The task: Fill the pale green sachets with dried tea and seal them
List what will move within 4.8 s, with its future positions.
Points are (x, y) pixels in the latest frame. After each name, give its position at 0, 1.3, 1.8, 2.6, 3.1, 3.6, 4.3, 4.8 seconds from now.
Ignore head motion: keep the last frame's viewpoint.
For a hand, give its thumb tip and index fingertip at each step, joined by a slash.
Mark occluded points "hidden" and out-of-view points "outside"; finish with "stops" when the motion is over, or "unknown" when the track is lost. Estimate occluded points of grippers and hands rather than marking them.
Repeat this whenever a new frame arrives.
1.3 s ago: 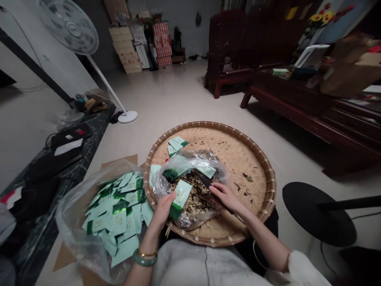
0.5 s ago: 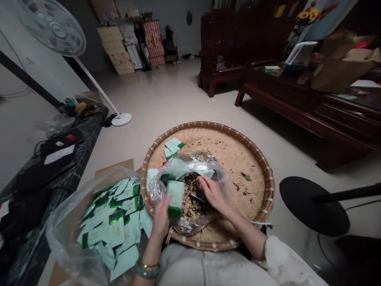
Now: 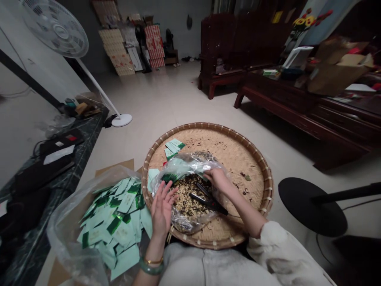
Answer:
pale green sachet: (202, 168) (191, 199) (194, 203) (194, 205) (184, 199) (170, 198) stops
left hand: (160, 194)/(164, 182) (191, 200)/(192, 202) (186, 199)/(190, 196) (192, 211)/(194, 196) (184, 203)/(181, 193) (175, 201)/(169, 193) (174, 201)/(169, 190) unknown
right hand: (205, 175)/(203, 177) (198, 191)/(196, 191) (194, 201)/(192, 205) (198, 198)/(196, 210) (201, 202)/(194, 202) (196, 198)/(189, 182) (193, 206)/(183, 188) (189, 204)/(179, 184)

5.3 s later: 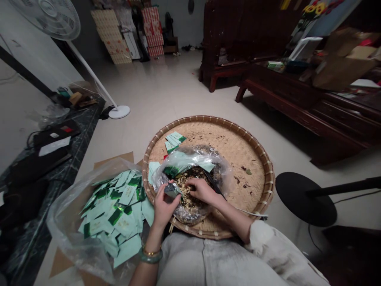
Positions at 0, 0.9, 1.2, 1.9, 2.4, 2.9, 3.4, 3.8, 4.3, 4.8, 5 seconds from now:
pale green sachet: (172, 191) (184, 190) (181, 191) (177, 192) (183, 190) (182, 191) (183, 193) (188, 188) (196, 191) (193, 194) (195, 199)
left hand: (178, 194)/(173, 183) (188, 193)/(185, 179) (184, 192)/(181, 179) (180, 193)/(177, 180) (185, 192)/(182, 179) (185, 193)/(181, 179) (186, 196)/(183, 180) (187, 198)/(182, 179) (190, 200)/(190, 191) (186, 198)/(188, 194) (186, 199)/(190, 196)
right hand: (191, 192)/(184, 187) (190, 188)/(182, 180) (199, 173)/(194, 171) (192, 176)/(189, 177) (193, 175)/(193, 175) (189, 186)/(185, 182) (186, 191)/(183, 189) (194, 187)/(192, 189) (195, 188)/(198, 189) (201, 201)/(197, 197) (201, 203)/(202, 207)

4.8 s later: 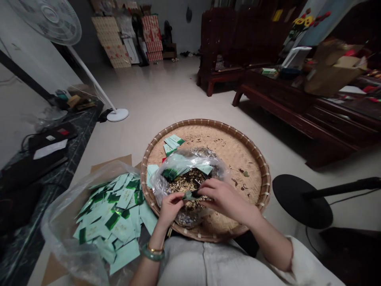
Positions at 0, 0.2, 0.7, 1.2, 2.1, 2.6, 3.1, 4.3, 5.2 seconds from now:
pale green sachet: (191, 196) (194, 201) (192, 201) (190, 201) (191, 201) (184, 194) (186, 198) (187, 205) (187, 206)
black handheld heat sealer: (204, 188) (204, 188) hidden hidden hidden (206, 190) (205, 189) (207, 196) (206, 197)
left hand: (185, 200)/(186, 197) (184, 202)/(188, 199) (190, 193)/(190, 190) (189, 192)/(185, 192) (191, 192)/(184, 181) (192, 194)/(190, 190) (195, 202)/(191, 198) (186, 194)/(191, 199) (185, 194)/(191, 199)
right hand: (199, 203)/(195, 199) (200, 205)/(200, 209) (196, 190)/(193, 181) (193, 189)/(196, 188) (194, 190)/(196, 191) (209, 192)/(206, 176) (206, 194)/(201, 181) (204, 193)/(198, 190) (205, 192)/(197, 192)

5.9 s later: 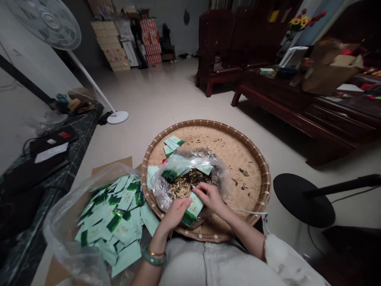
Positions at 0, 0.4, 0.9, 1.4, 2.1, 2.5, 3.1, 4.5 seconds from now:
pale green sachet: (192, 209) (126, 190) hidden hidden hidden hidden hidden hidden
pale green sachet: (204, 169) (202, 168) (196, 192) (193, 193) (192, 197) (192, 198) (196, 195) (191, 192)
left hand: (193, 199)/(192, 211) (127, 199)/(143, 179) (192, 196)/(192, 187) (192, 196)/(193, 202) (195, 197)/(195, 207) (193, 198)/(195, 206) (193, 198)/(194, 194) (187, 198)/(189, 186)
right hand: (193, 189)/(195, 195) (207, 175)/(203, 168) (201, 187)/(195, 185) (200, 188)/(197, 176) (201, 190)/(198, 178) (199, 190)/(199, 190) (197, 196)/(202, 202) (204, 177)/(199, 180)

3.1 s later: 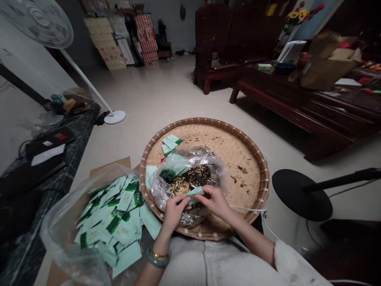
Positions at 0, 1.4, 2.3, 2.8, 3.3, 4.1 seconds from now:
pale green sachet: (194, 195) (189, 192) (181, 189) (182, 189) (183, 190) (183, 193)
left hand: (191, 198)/(192, 194) (185, 198)/(187, 185) (183, 195)/(179, 184) (183, 195)/(179, 184) (184, 196)/(182, 184) (184, 197)/(182, 186)
right hand: (195, 196)/(200, 202) (202, 177)/(196, 179) (203, 175)/(195, 169) (201, 174)/(196, 170) (192, 189)/(188, 185) (194, 187)/(185, 185)

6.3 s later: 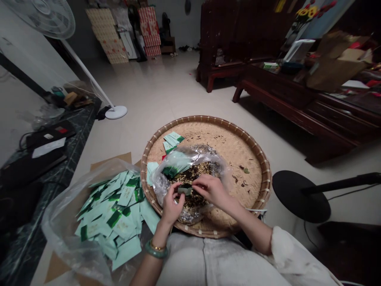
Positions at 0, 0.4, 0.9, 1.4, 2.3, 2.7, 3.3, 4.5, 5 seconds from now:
pale green sachet: (185, 190) (181, 193) (189, 188) (191, 191) (190, 194) (189, 195) (182, 188) (190, 198) (192, 202)
black handheld heat sealer: (212, 195) (212, 195) (212, 195) (212, 195) (212, 195) (212, 195) (206, 191) stops
left hand: (182, 193)/(182, 184) (184, 196)/(183, 184) (187, 191)/(184, 185) (192, 206)/(192, 194) (192, 189)/(193, 188) (192, 190)/(194, 188) (182, 184)/(185, 183) (188, 188)/(192, 196) (191, 190)/(193, 199)
right hand: (194, 187)/(192, 187) (185, 194)/(183, 194) (192, 186)/(191, 183) (196, 180)/(199, 184) (193, 185)/(197, 188) (192, 182)/(194, 186) (206, 193)/(202, 178) (199, 190)/(195, 183) (199, 193)/(195, 184)

